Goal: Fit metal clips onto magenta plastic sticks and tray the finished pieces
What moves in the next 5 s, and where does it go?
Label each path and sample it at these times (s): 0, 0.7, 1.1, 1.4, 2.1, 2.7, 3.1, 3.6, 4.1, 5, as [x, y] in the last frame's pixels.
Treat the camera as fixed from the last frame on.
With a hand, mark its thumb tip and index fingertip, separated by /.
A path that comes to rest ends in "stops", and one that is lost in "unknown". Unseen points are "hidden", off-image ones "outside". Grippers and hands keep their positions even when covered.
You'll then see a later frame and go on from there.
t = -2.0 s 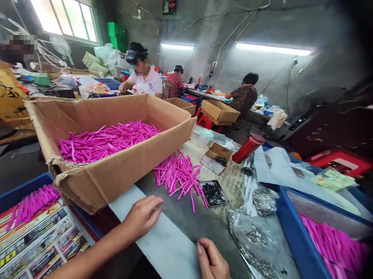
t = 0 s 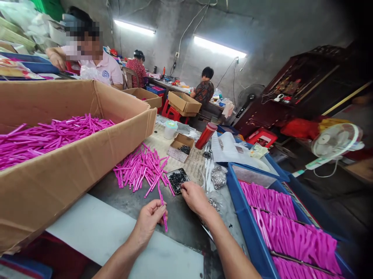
magenta plastic stick: [164, 215] [164, 214] [164, 215] [160, 212] [157, 209] [159, 211] [162, 212] stops
small black clip: hidden hidden [180, 183] [178, 188] [167, 205] [170, 205] [171, 207] [171, 208] [171, 201] [169, 200]
left hand: [167, 205]/[167, 206] [168, 205]/[167, 209] [168, 206]/[167, 209] [166, 204]/[166, 208] [166, 205]/[163, 210] [169, 207]/[164, 214] [169, 210]/[166, 218] [170, 211]/[169, 216] stops
right hand: [183, 188]/[180, 190] [182, 186]/[180, 190] [182, 184]/[179, 189] [180, 188]/[178, 193] [170, 205]/[167, 210] [171, 205]/[170, 211] [172, 208]/[172, 213] [172, 208]/[173, 213] [173, 201]/[172, 205] [172, 201]/[171, 204]

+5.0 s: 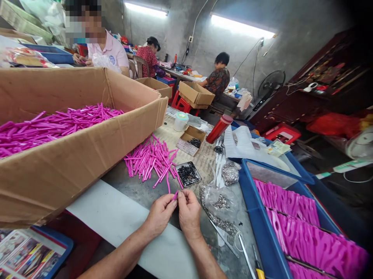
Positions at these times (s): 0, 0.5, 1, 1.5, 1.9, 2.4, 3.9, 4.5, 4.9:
magenta plastic stick: [173, 201] [172, 200] [172, 199] [172, 198] [173, 198] [173, 199] [175, 202] [186, 213] [192, 218]
small black clip: [178, 192] [177, 191] [177, 191] [178, 190] [178, 190] [179, 191] [182, 194] [193, 206] [199, 211]
tiny silver metal fastener: hidden hidden hidden hidden [216, 203] [204, 214] hidden [201, 218] [204, 220]
left hand: [179, 201]/[179, 207] [178, 199]/[177, 207] [180, 199]/[178, 204] [181, 199]/[180, 200] [180, 200]/[180, 199] [180, 200]/[181, 200] [180, 206]/[182, 196] [190, 218]/[191, 206] [196, 224]/[198, 211]
right hand: [181, 193]/[179, 196] [192, 198]/[188, 197] [224, 196]/[219, 197] [219, 201]/[216, 202] [221, 200]/[217, 202] [209, 215]/[205, 220] [202, 218]/[198, 218] [202, 219]/[200, 222] [206, 220]/[205, 222]

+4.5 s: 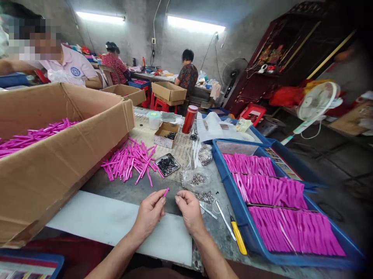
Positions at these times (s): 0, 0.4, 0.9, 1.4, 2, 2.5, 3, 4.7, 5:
magenta plastic stick: [163, 196] [167, 198] [171, 202] stops
small black clip: [168, 189] [172, 191] [175, 195] hidden hidden hidden hidden hidden hidden
left hand: [165, 199]/[168, 190] [170, 201]/[173, 192] [173, 205]/[177, 195] stops

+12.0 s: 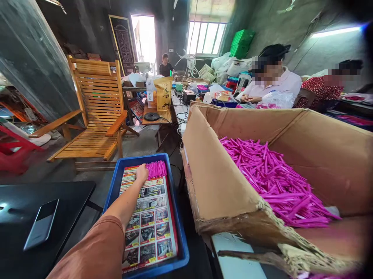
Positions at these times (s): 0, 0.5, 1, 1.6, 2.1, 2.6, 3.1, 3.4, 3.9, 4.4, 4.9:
left hand: [149, 166]/[147, 164] [160, 194]/[160, 193] outside outside unknown

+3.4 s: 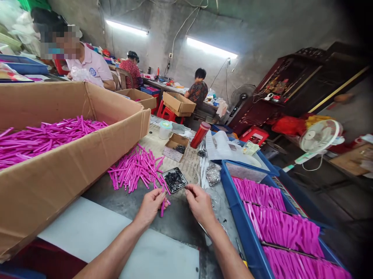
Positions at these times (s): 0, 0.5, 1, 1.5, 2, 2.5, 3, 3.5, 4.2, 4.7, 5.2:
magenta plastic stick: [163, 202] [160, 201] [160, 200] [160, 200] [160, 200] [160, 200] [159, 192] [160, 192] [162, 193] [164, 195] [166, 197]
small black clip: hidden hidden hidden hidden hidden hidden [174, 183] [167, 190] [169, 191] [171, 193] [173, 193]
right hand: [188, 191]/[183, 190] [181, 183]/[178, 184] [179, 185]/[176, 187] [176, 186]/[174, 187] [176, 185]/[175, 187] [177, 185]/[175, 187] [175, 185]/[174, 186] [169, 192]/[170, 195] [171, 190]/[172, 197] [173, 191]/[174, 197] [175, 192]/[176, 197]

